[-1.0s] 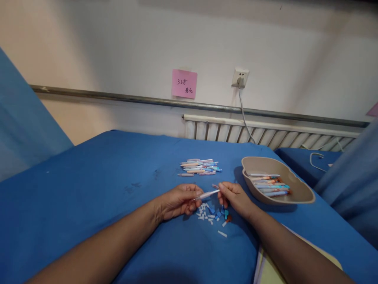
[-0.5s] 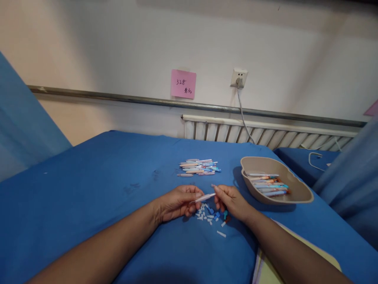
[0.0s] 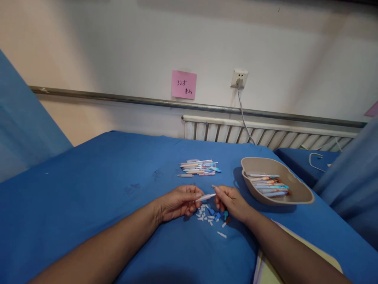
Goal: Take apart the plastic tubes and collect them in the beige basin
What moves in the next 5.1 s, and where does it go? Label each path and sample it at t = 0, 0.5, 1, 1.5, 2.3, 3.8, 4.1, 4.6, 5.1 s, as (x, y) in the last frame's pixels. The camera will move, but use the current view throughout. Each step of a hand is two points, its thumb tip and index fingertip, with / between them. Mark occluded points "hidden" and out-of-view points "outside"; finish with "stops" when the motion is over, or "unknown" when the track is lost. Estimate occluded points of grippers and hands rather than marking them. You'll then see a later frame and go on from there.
pale pink and white plastic tube: (206, 197) (207, 197) (207, 198) (205, 196) (207, 187) (213, 176) (214, 179) (210, 180) (210, 180)
left hand: (202, 194)/(202, 196) (204, 198)/(205, 197) (205, 200)/(205, 199) (202, 190)/(201, 196) (208, 173)/(210, 166) (173, 189)/(178, 187) (176, 190)/(181, 189) (181, 184)/(186, 175) (185, 182)/(189, 169)
right hand: (216, 188)/(216, 202) (215, 189)/(215, 201) (212, 193)/(214, 202) (212, 191)/(212, 197) (215, 181)/(215, 189) (222, 180)/(219, 185) (223, 180)/(221, 188) (219, 180)/(216, 189) (219, 180)/(217, 189)

